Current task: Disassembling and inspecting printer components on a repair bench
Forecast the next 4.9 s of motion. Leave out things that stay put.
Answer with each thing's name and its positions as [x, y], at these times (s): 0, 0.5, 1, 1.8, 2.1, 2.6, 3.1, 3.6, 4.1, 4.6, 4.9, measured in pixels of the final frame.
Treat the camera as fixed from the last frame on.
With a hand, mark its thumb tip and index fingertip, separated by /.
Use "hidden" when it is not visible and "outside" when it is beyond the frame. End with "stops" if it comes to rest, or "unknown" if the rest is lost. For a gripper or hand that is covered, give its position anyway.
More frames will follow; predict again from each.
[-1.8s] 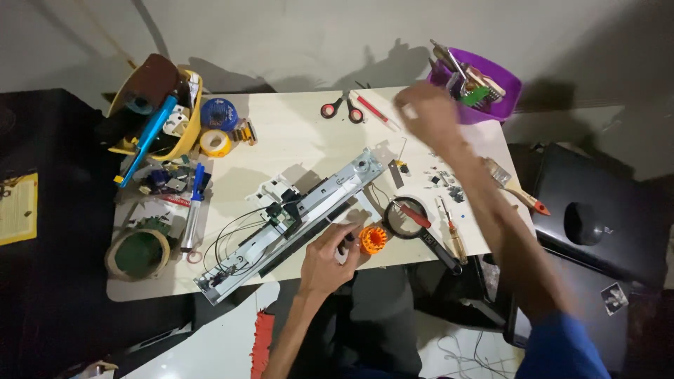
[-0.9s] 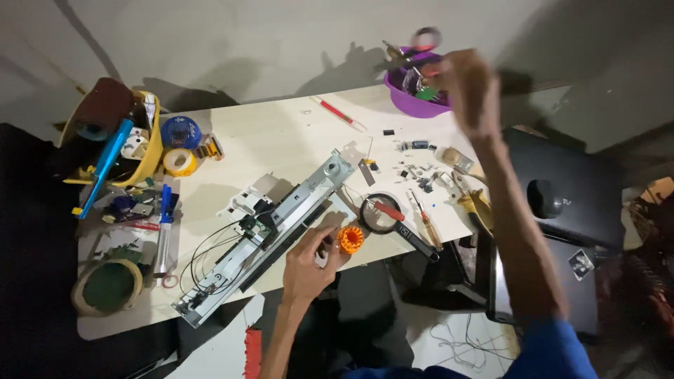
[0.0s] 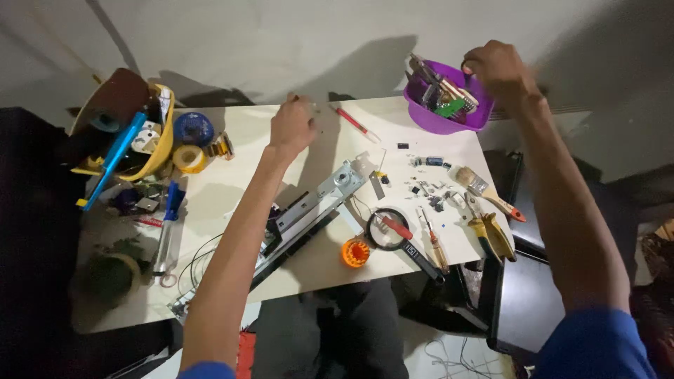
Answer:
red and black scissors: [468, 72] [448, 72] stops
paintbrush with orange-tipped handle: [487, 193] [487, 193] [487, 193] [505, 181] [519, 208] stops
pile of small electronic parts: [430, 192] [430, 192] [430, 192] [430, 192] [430, 192] [428, 190] [426, 188] [431, 191] [434, 169] [442, 169] [441, 166]
left hand: [312, 123]/[309, 114] [311, 114]/[321, 116] [410, 178]/[411, 176] [403, 182]/[410, 173] [354, 246]/[359, 243] [346, 253]/[351, 250] [340, 246]/[347, 248] [344, 245]/[349, 251] [342, 247]/[346, 254] stops
right hand: [464, 66]/[470, 80] [491, 98]/[485, 88] [488, 174]/[487, 174] [481, 189]/[484, 176] [456, 176]/[455, 165] [395, 191]/[379, 180] [425, 215]/[425, 204] [436, 220]/[441, 211] [397, 208]/[385, 192] [413, 176]/[400, 162] [405, 173]/[399, 158]

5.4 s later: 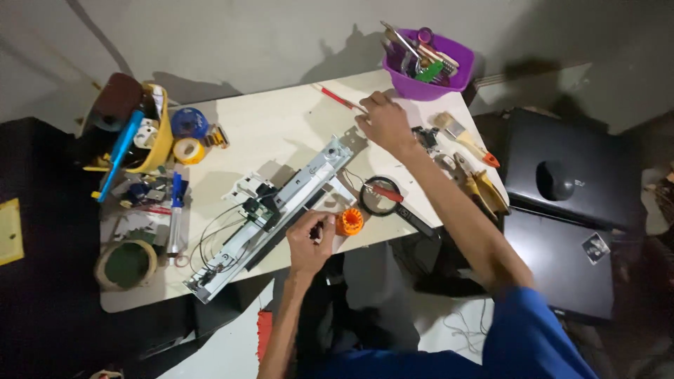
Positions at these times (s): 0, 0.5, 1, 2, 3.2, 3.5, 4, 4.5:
red and white pen-like tool: [340, 99] [427, 51] [447, 50] stops
bunch of batteries: [216, 137] [216, 137] [216, 137] [216, 137] [216, 137] [217, 135] [222, 132] [240, 120]
left hand: [332, 212]/[334, 221] [330, 216]/[334, 218] [327, 215]/[330, 219] [245, 192]/[251, 197] [204, 163]/[189, 160] [224, 145]/[202, 140] [230, 139]/[212, 136] [235, 128]/[235, 129]
right hand: [361, 119]/[362, 108] [437, 74]/[446, 68] [458, 49]/[455, 60] [346, 292]/[363, 301] [355, 292]/[358, 291] [356, 290]/[364, 295] [358, 291]/[362, 292] [353, 289]/[365, 297]

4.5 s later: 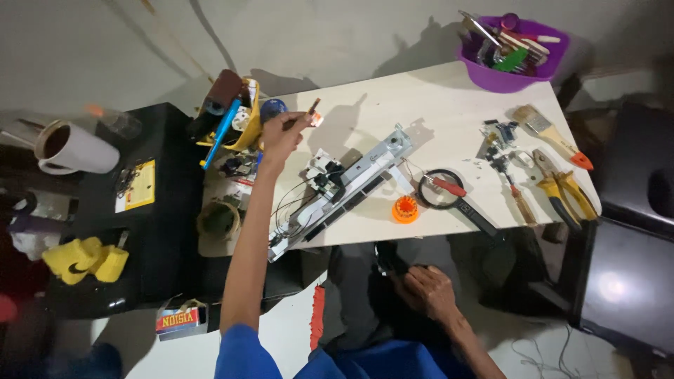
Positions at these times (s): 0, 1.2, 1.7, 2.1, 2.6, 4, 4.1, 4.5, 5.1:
orange screwdriver bit holder: [404, 210] [404, 210] [404, 210] [404, 210] [404, 210] [397, 211] [394, 216] [434, 236] [549, 275]
red-handled screwdriver: [448, 186] [448, 186] [448, 186] [448, 186] [448, 186] [430, 224] [426, 226] [460, 259] hidden
left hand: [309, 117]/[309, 118] [233, 131]/[229, 124] [257, 132]/[251, 130] [272, 145]/[271, 147] [314, 174]/[304, 164] [409, 228]/[390, 200] [405, 232]/[388, 203] [435, 242]/[425, 216] [491, 297]/[491, 257]
right hand: [402, 278]/[412, 288] [394, 276]/[408, 286] [395, 277]/[408, 288] [400, 277]/[412, 289] [398, 275]/[408, 284] [430, 218]/[424, 214] [428, 227]/[418, 224] [417, 256]/[449, 237] [520, 273]/[553, 264]

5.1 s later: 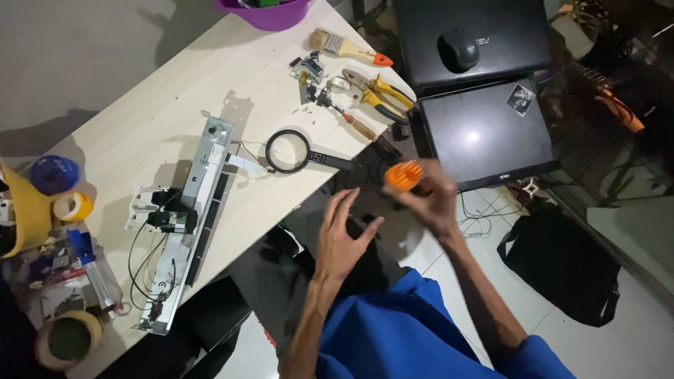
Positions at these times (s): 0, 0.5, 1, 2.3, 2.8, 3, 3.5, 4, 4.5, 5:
orange screwdriver bit holder: [403, 176] [455, 113] stops
black magnifying glass: [303, 156] [303, 156] [303, 156] [309, 147] [423, 81] [506, 88] [508, 112] stops
left hand: [375, 221]/[356, 189] [311, 213]/[306, 200] [300, 206]/[297, 195] [207, 242]/[165, 232] [214, 265]/[147, 251] [212, 263]/[153, 249] [206, 261]/[148, 253] [327, 205]/[292, 176] [354, 145]/[315, 117] [327, 177]/[319, 135]
right hand: [384, 188]/[401, 165] [444, 121]/[460, 101] [484, 113]/[482, 103] [328, 158]/[329, 146] [445, 108]/[447, 97] [516, 111]/[525, 103] [522, 132]/[528, 128] [522, 128]/[528, 119] [476, 155]/[473, 150] [370, 237]/[378, 240]

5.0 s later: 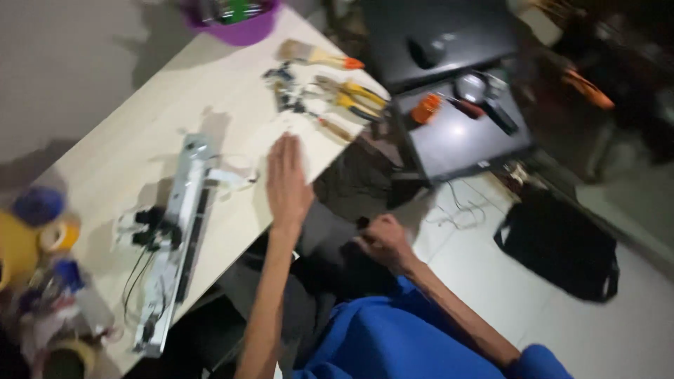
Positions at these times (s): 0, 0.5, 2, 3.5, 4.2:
left hand: [309, 181]/[296, 140] [306, 176]/[299, 138] [288, 196]/[288, 180] [298, 179]/[296, 173] [289, 187]/[290, 172]
right hand: [359, 237]/[367, 239] [352, 295]/[348, 281] [340, 294]/[343, 288] [316, 284]/[308, 277] [338, 311]/[319, 300]

